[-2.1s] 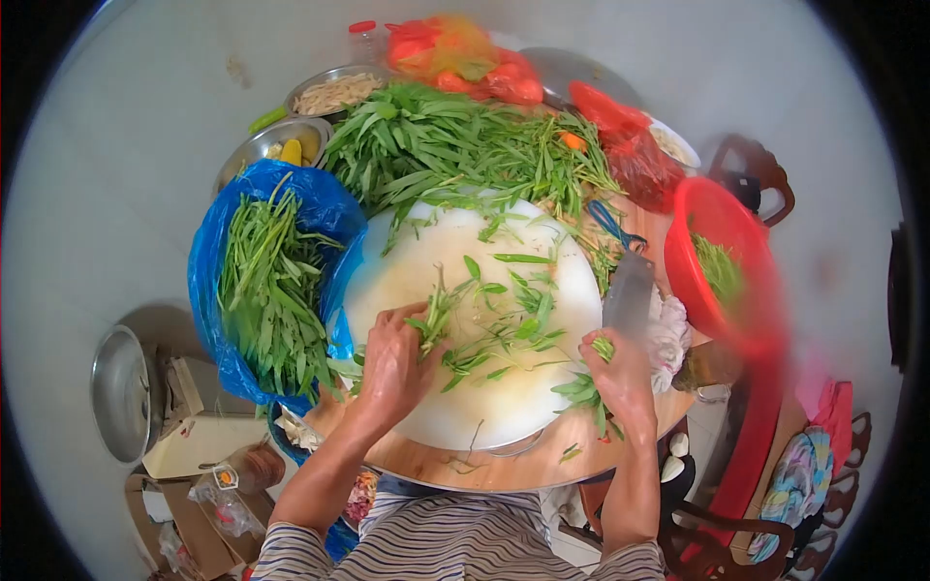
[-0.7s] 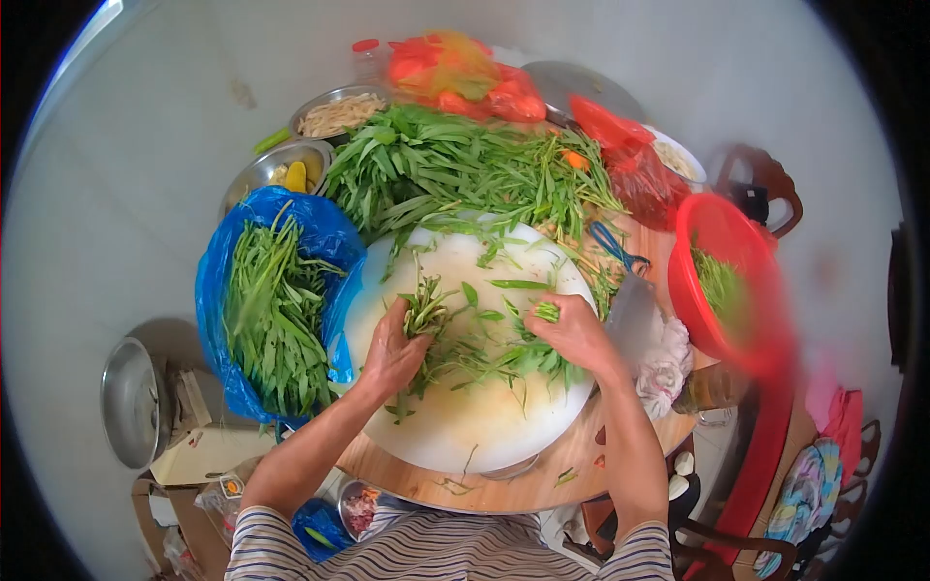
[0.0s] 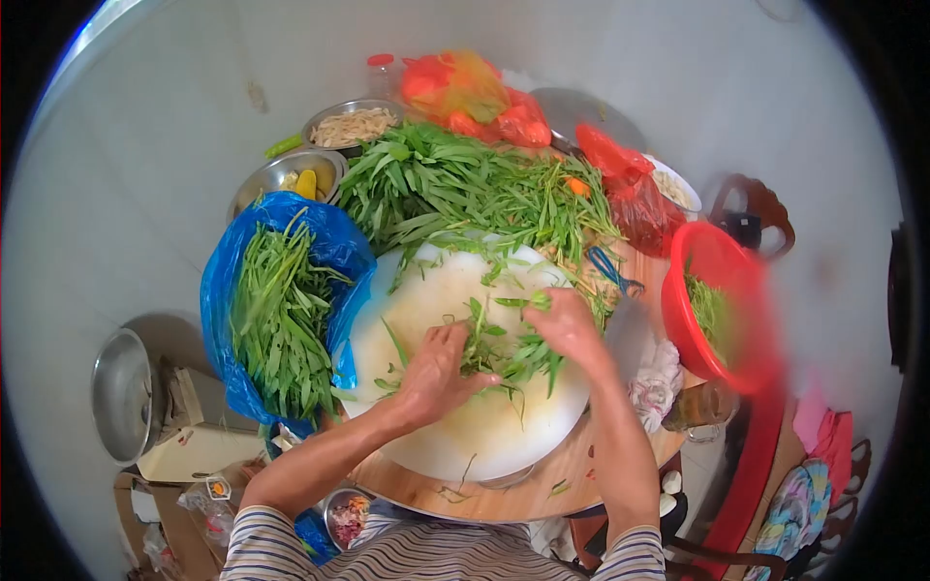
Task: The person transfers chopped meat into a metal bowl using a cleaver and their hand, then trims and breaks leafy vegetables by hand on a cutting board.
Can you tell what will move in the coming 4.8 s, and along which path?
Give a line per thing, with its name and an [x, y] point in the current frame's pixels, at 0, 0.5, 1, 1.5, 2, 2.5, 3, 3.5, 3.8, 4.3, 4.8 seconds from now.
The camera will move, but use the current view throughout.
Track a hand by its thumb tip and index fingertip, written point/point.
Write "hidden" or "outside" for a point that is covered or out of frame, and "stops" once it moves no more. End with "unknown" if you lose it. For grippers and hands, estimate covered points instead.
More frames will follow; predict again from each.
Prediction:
handful of leafy green tips: [538, 341] [740, 263] [717, 319] stops
handful of green stems and scraps: [468, 346] [474, 349] [443, 306] [284, 259] [287, 272] stops
large bunch of water spinach: [541, 203] [541, 203] [541, 203] [541, 203] [541, 203] [541, 203] [529, 203] [524, 207] [523, 204] [553, 154] [472, 304]
left hand: [490, 376]/[474, 330] [498, 373]/[507, 349] [435, 313]/[441, 297] [275, 271]/[277, 253] [280, 289]/[290, 239] [285, 320]/[294, 302] [303, 326]/[312, 307] [315, 327]/[320, 308] [317, 327]/[322, 305] [305, 347]/[311, 318] [337, 381]/[339, 351]
right hand: [532, 309]/[534, 306] [738, 239]/[747, 240] [727, 275]/[738, 251] [573, 284]/[579, 252] [416, 213]/[420, 165] [577, 204]/[602, 205] [542, 220]/[553, 190] [530, 214]/[517, 167] [531, 197]/[528, 183] [580, 147]/[573, 133] [521, 328]/[474, 298]

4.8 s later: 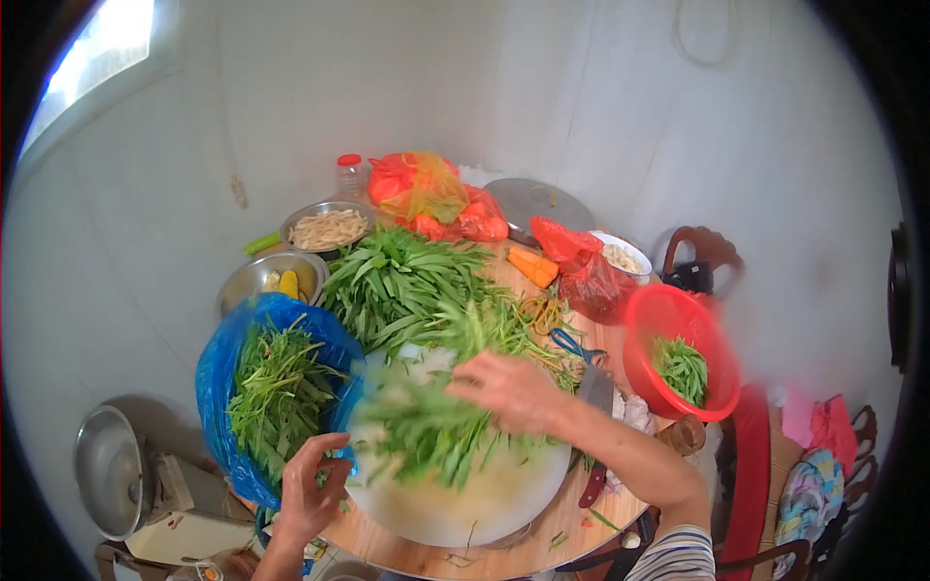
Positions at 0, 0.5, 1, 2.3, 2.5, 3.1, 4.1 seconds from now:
large bunch of water spinach: [453, 392] [460, 410] [470, 422] stops
handful of long green stalks: hidden hidden hidden hidden hidden [452, 490] [454, 517]
left hand: [345, 466]/[345, 440] [439, 482]/[425, 451] [452, 520]/[429, 490] [449, 476]/[414, 435] [436, 484]/[400, 444] [434, 487]/[438, 478] [435, 509]/[437, 494]
right hand: [500, 407]/[457, 387] [521, 435]/[504, 428] [542, 454]/[534, 443] [480, 486]/[475, 457] [475, 503]/[477, 479] [501, 505]/[502, 490] [519, 536]/[509, 526]

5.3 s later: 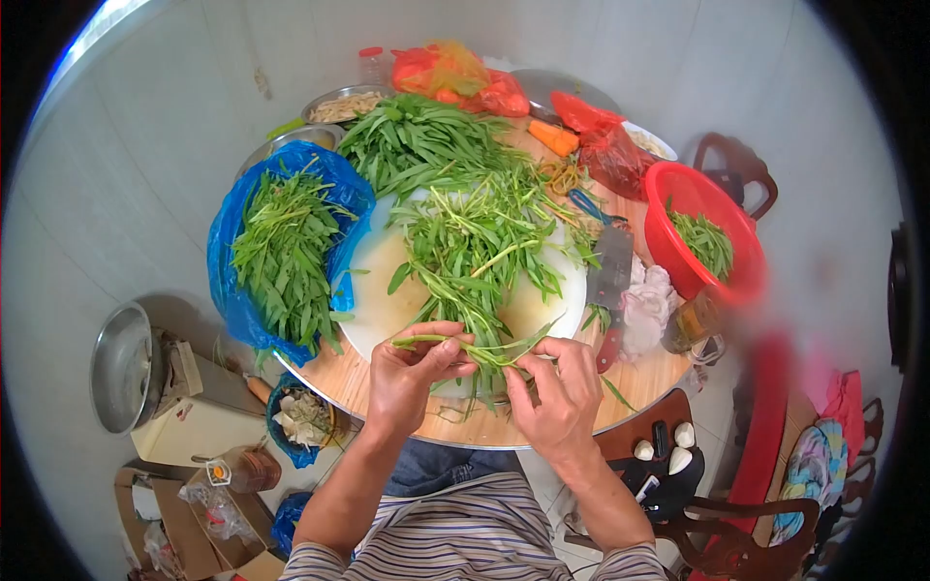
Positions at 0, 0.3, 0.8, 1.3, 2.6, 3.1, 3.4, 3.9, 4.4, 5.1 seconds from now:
handful of long green stalks: [462, 346] [459, 353] [460, 388] [371, 336] [429, 339] [425, 344] [427, 345] [426, 349] [422, 353] [362, 347]
handful of leafy green tips: hidden hidden hidden [537, 360] [517, 402] [516, 402] [538, 409] [533, 414] [518, 401] [542, 355]
left hand: [454, 344]/[460, 328] [457, 352]/[463, 334] [474, 385]/[477, 372] [359, 319]/[363, 308] [454, 319]/[452, 333] [457, 326]/[458, 337] [454, 322]/[461, 332] [459, 328]/[457, 352] [452, 329]/[466, 349] [331, 293]/[353, 316]
right hand: [515, 369]/[524, 358] [513, 371]/[522, 361] [520, 355]/[511, 358] [512, 356]/[524, 345] [496, 367]/[494, 359] [490, 369]/[489, 362] [495, 365]/[492, 366] [500, 377]/[497, 372] [517, 345]/[509, 348] [512, 310]/[512, 303]

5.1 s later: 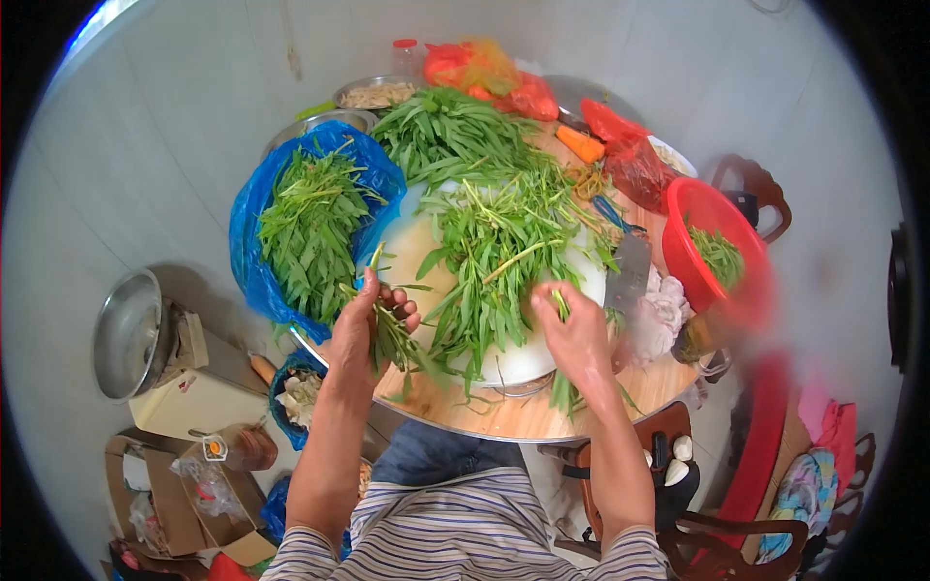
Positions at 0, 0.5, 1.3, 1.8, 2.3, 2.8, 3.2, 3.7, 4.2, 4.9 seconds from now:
handful of long green stalks: [389, 327] [424, 339] [464, 333] [472, 336] [468, 339] [463, 340] [408, 331] [399, 332] [395, 331] [390, 327]
handful of leafy green tips: [564, 349] [576, 266] [577, 354] [548, 417] [534, 420] [522, 403] [549, 378] [550, 360] [539, 362] [519, 314]
left hand: [364, 269]/[383, 295] [424, 290]/[442, 288] [498, 312]/[493, 315] [497, 315]/[491, 313] [488, 318]/[488, 314] [497, 341]/[497, 329] [400, 287]/[411, 282] [376, 283]/[398, 286] [391, 290]/[409, 298] [400, 297]/[409, 298]
right hand: [539, 302]/[539, 296] [548, 239]/[557, 233] [539, 298]/[537, 307] [505, 381]/[501, 389] [499, 375]/[498, 388] [514, 355]/[503, 355] [554, 320]/[542, 322] [546, 291]/[530, 301] [534, 301]/[510, 311] [485, 288]/[498, 284]

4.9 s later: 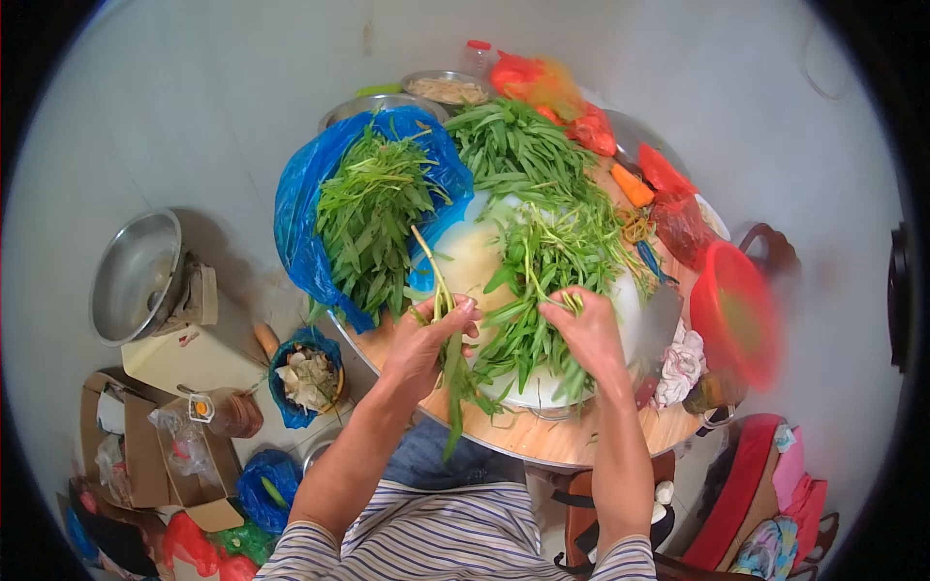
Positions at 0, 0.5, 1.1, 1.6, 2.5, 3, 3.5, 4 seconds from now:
handful of long green stalks: [449, 331] [510, 338] [509, 345] [507, 346] [508, 347] [509, 349] [480, 333] [473, 338]
handful of leafy green tips: [570, 341] [596, 414] [584, 414] [573, 405] [567, 406] [563, 420] [588, 405] [577, 368]
left hand: [468, 304]/[473, 306] [541, 326]/[537, 306] [532, 333]/[526, 308] [531, 342]/[527, 324] [534, 345]/[527, 333] [536, 339]/[532, 331] [480, 300]/[476, 290] [475, 301]/[474, 294]
right hand: [544, 310]/[554, 308] [564, 375]/[560, 375] [565, 387]/[565, 378] [561, 377]/[562, 376] [548, 384]/[551, 373] [550, 383]/[542, 380] [599, 357]/[590, 355] [565, 321]/[572, 325]

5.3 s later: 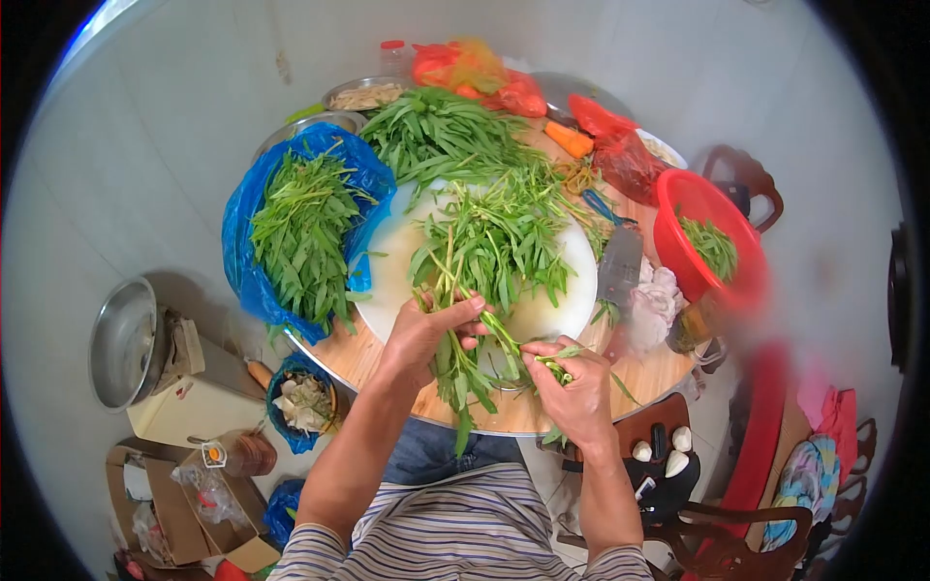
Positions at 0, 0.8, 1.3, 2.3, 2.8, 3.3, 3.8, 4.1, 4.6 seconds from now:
handful of long green stalks: [450, 334] [413, 330] [392, 329] [424, 332] [420, 326] [420, 328] [438, 323] [464, 320] [461, 320]
handful of leafy green tips: [557, 381] [535, 364] [523, 347] [631, 348] [567, 283] [581, 310] [568, 343] [571, 356] [599, 341]
left hand: [479, 299]/[473, 295] [431, 299]/[427, 291] [382, 281]/[391, 281] [437, 292]/[445, 294] [430, 292]/[436, 294] [430, 287]/[433, 288] [458, 273]/[456, 270] [497, 280]/[496, 277] [501, 297]/[483, 279]
right hand: [531, 360]/[528, 353] [540, 305]/[528, 308] [489, 293]/[502, 294] [604, 286]/[608, 283] [526, 246]/[525, 248] [554, 266]/[561, 267] [517, 304]/[518, 301] [522, 340]/[520, 335] [565, 302]/[561, 295]

